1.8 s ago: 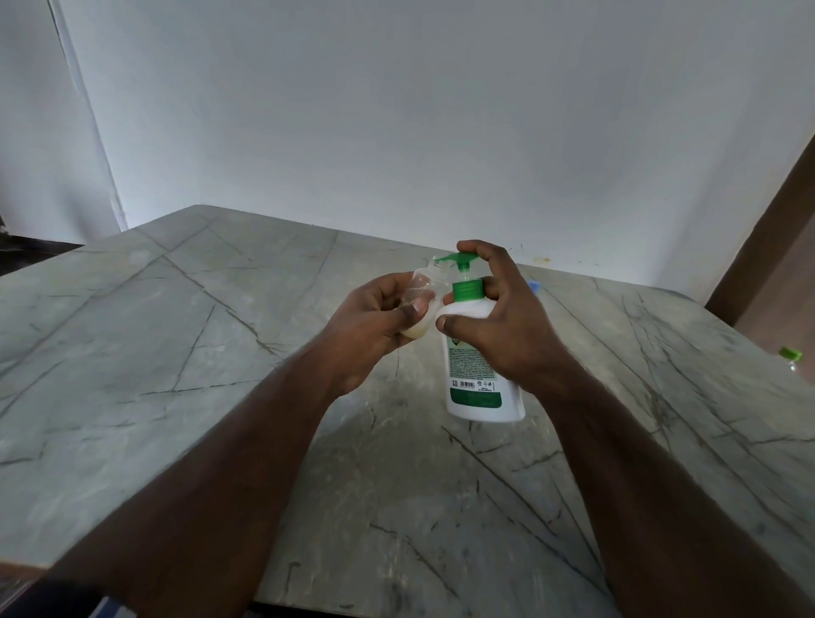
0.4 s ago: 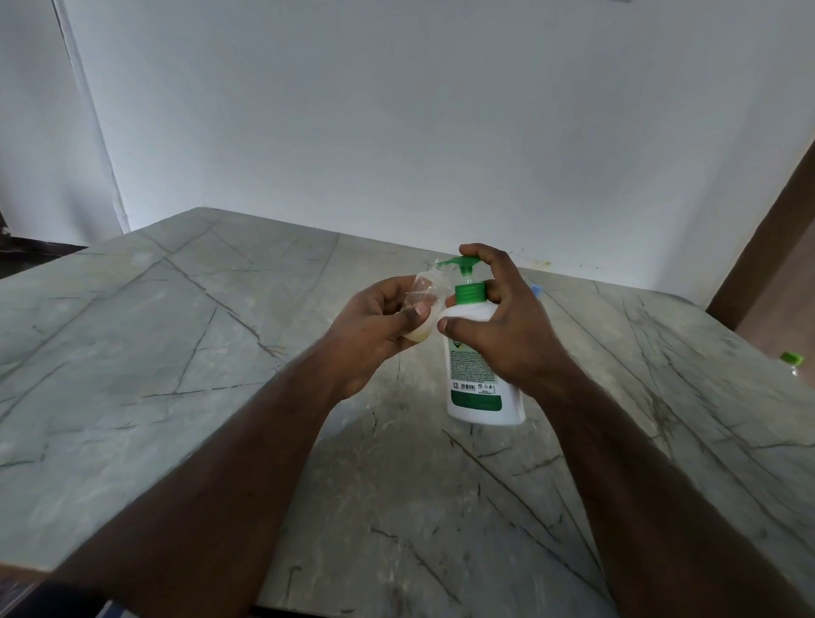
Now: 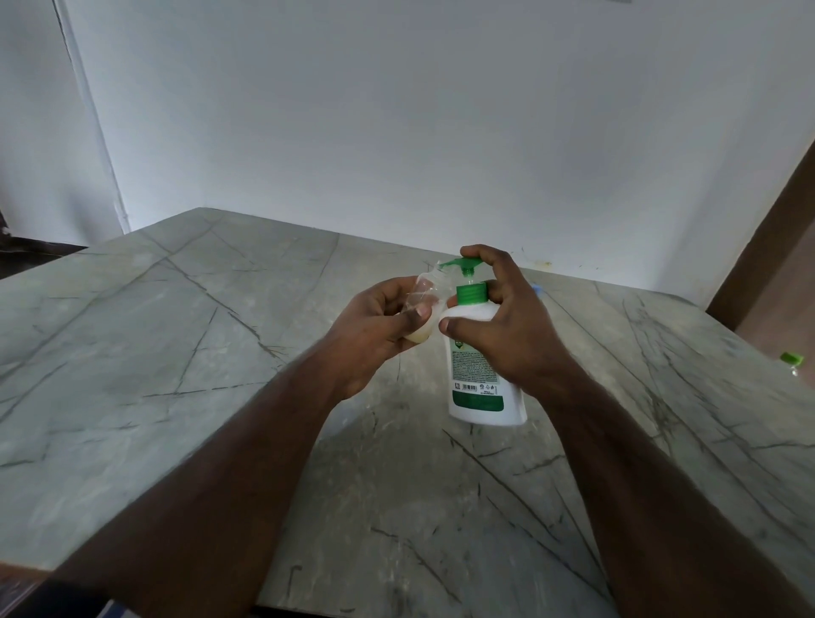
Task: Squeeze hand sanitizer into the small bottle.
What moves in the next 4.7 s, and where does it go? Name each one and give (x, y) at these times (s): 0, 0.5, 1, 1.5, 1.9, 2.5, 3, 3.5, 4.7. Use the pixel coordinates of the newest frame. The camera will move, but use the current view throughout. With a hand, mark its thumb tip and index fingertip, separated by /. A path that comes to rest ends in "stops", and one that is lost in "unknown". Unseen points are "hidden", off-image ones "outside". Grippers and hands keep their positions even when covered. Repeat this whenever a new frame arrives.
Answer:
small clear plastic bottle: (423, 306) (422, 306) (421, 305) (412, 297) (404, 295) (405, 310) (413, 300) stops
left hand: (427, 308)/(431, 285) (426, 308)/(430, 287) (426, 307)/(428, 283) (413, 296)/(413, 281) (417, 296)/(411, 278) (421, 320)/(411, 286) (434, 319)/(421, 278) (435, 312)/(421, 268) (428, 311)/(423, 270)
right hand: (442, 324)/(462, 252) (441, 324)/(462, 252) (438, 325)/(465, 241) (446, 315)/(488, 236) (448, 316)/(491, 236) (446, 320)/(487, 239) (435, 325)/(468, 245) (442, 321)/(465, 255) (443, 334)/(468, 241)

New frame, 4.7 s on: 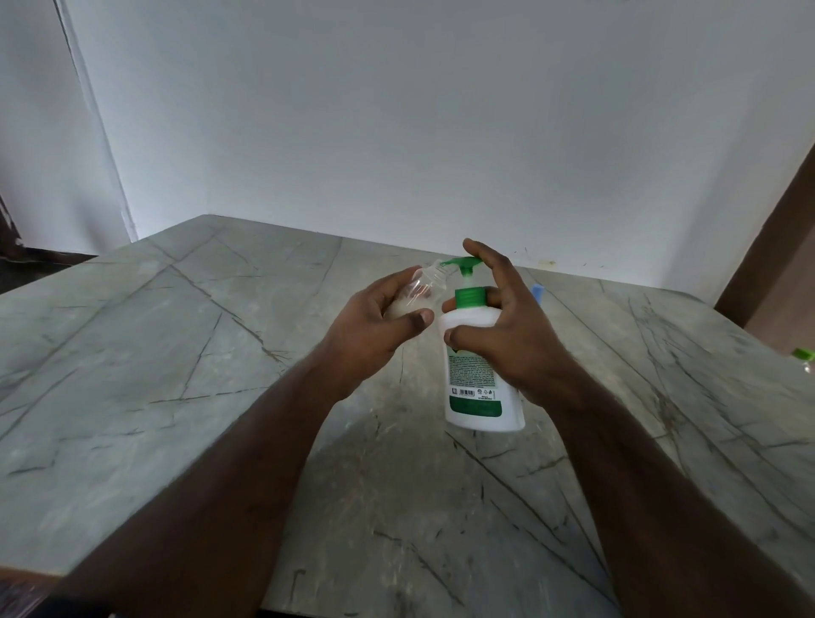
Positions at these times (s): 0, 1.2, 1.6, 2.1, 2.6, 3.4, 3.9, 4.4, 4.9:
right hand: (443, 336)/(467, 243) (451, 323)/(468, 257) stops

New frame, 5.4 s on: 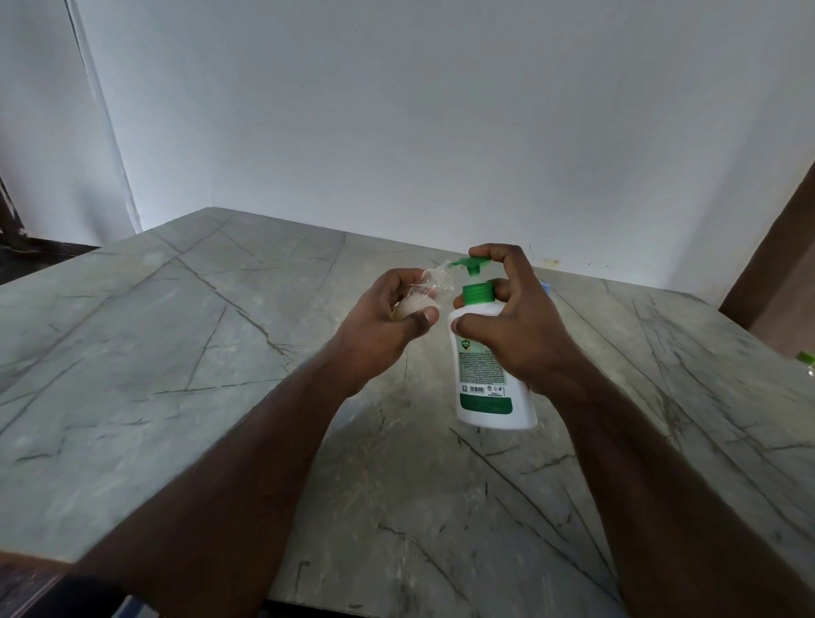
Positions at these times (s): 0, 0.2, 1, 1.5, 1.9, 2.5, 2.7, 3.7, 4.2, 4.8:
small clear plastic bottle: (420, 298) (422, 299) (421, 298) (420, 298) (420, 297) (422, 299) (422, 299) (404, 293) (408, 302) (408, 303)
left hand: (434, 312)/(425, 277) (436, 312)/(428, 279) (434, 311)/(429, 278) (433, 312)/(426, 277) (434, 311)/(426, 277) (436, 313)/(428, 280) (436, 311)/(428, 278) (420, 292)/(418, 276) stops
right hand: (453, 321)/(473, 255) (453, 319)/(473, 257) (451, 321)/(472, 255) (452, 321)/(472, 255) (450, 321)/(471, 254) (453, 319)/(474, 258) (451, 322)/(471, 257) (456, 321)/(488, 245) stops

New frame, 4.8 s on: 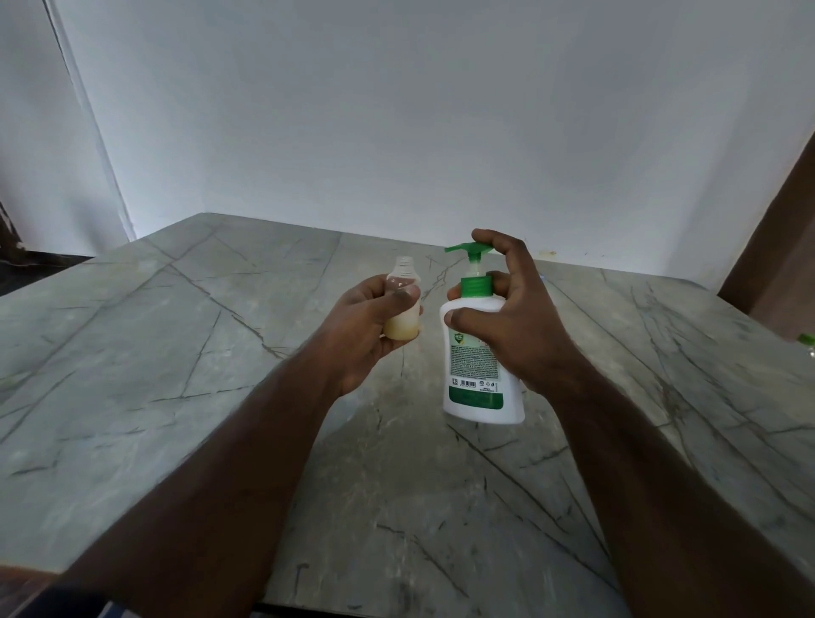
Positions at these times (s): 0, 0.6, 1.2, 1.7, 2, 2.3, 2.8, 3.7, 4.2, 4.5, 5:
left hand: (412, 292)/(415, 278) (401, 281)/(405, 279) (417, 305)/(416, 274) (424, 308)/(423, 271) stops
right hand: (447, 318)/(475, 237) (448, 319)/(474, 238) (449, 315)/(474, 235) (444, 322)/(457, 248) (442, 319)/(458, 250) (442, 319)/(457, 251) (442, 318)/(458, 249) (439, 318)/(456, 249) stops

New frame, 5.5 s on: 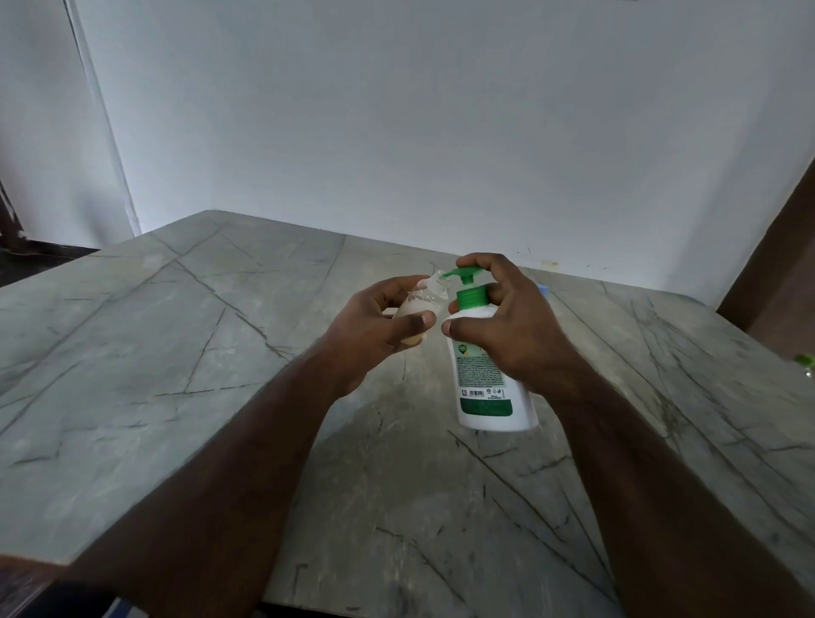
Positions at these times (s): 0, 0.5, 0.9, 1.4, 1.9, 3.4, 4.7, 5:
small clear plastic bottle: (422, 308) (428, 305) (428, 297) (446, 306) stops
white sanitizer bottle with green pump: (488, 358) (489, 357) (478, 343) (483, 348) stops
left hand: (431, 315)/(428, 282) (436, 311)/(435, 277) (435, 302)/(431, 267) (456, 314)/(451, 277) (459, 314)/(458, 279) stops
right hand: (443, 324)/(459, 263) (449, 331)/(475, 241) (457, 320)/(484, 247) (462, 335)/(489, 248) (455, 350)/(487, 262) (461, 348)/(488, 259) (458, 349)/(488, 254) (459, 355)/(488, 263)

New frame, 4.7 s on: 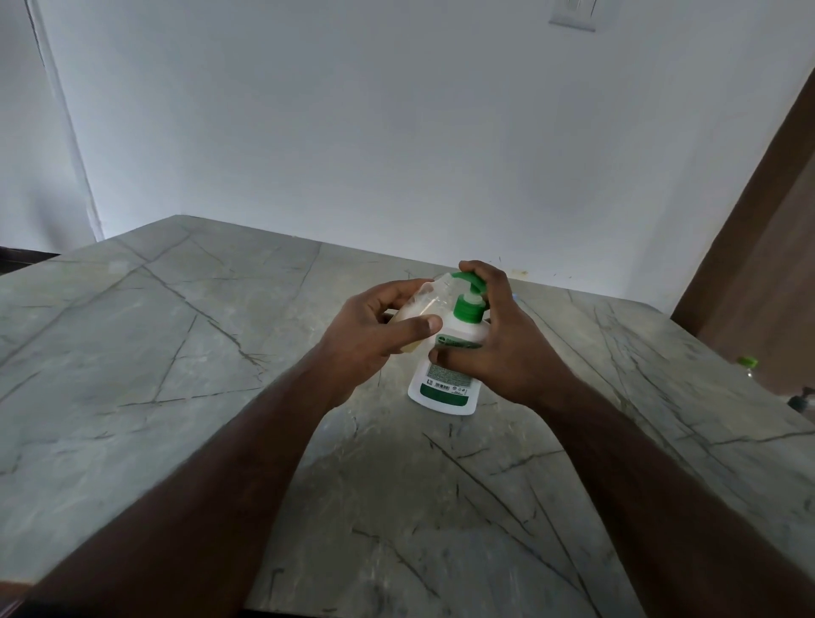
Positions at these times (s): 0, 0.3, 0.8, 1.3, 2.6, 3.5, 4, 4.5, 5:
right hand: (432, 354)/(460, 263) (433, 360)/(460, 272) (434, 337)/(463, 245) (437, 330)/(451, 265) (428, 336)/(448, 285) (425, 341)/(451, 288) (435, 342)/(440, 271) (430, 336)/(440, 263) (428, 344)/(439, 275)

